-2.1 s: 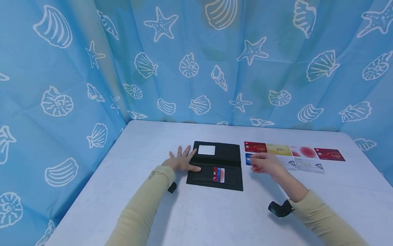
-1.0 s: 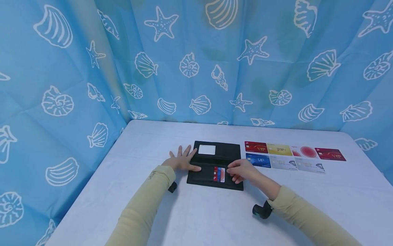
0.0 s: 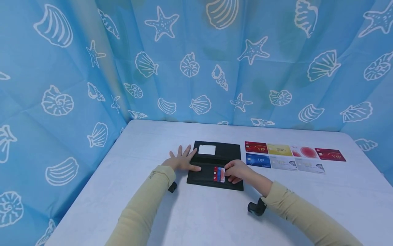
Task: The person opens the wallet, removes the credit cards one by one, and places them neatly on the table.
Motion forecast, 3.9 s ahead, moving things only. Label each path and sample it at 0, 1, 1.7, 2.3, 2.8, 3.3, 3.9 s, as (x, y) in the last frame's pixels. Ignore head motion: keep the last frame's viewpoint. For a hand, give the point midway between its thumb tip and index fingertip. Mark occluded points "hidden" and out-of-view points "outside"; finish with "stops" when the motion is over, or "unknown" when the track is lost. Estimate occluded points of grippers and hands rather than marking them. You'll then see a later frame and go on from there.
white card with pink circles: (223, 176) (222, 175) (225, 176) (228, 176) (231, 177) (235, 176) (248, 172)
right hand: (226, 169) (224, 169) (229, 170) (235, 171) (240, 172) (245, 170) (259, 166)

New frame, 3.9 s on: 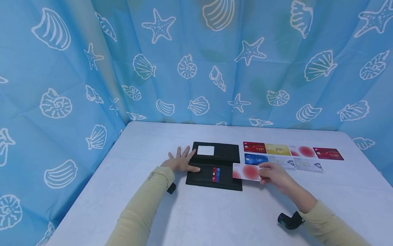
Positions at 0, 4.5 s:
white card with pink circles: (247, 172) (341, 174)
right hand: (258, 166) (342, 175)

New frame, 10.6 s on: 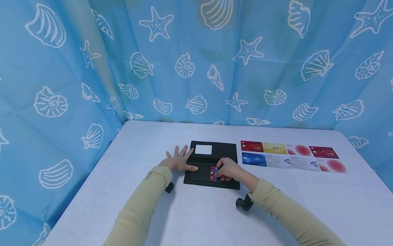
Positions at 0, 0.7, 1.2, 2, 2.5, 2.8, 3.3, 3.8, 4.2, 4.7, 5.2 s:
blue VIP card: (216, 174) (216, 174) (216, 174) (218, 174) (222, 175) (224, 175) (230, 175) (243, 173) (250, 174) (255, 173) (256, 173)
right hand: (218, 169) (218, 168) (218, 168) (223, 168) (228, 168) (232, 169) (241, 168) (253, 168) (260, 169) (266, 168) (268, 169)

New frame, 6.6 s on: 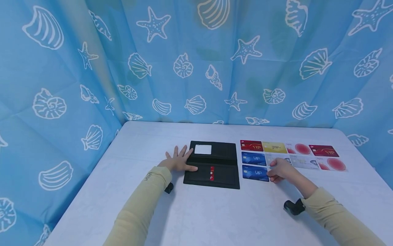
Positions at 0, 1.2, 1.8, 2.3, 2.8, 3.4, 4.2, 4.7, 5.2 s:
right hand: (269, 170) (243, 162) (225, 163) (218, 166) (214, 167) stops

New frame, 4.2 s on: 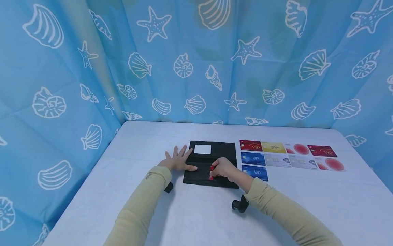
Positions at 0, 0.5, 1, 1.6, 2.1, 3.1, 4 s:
red VIP card: (212, 173) (212, 173) (213, 173) (214, 173) (215, 174) (220, 174) (225, 175)
right hand: (213, 168) (213, 168) (215, 168) (217, 167) (219, 167) (228, 167) (236, 168)

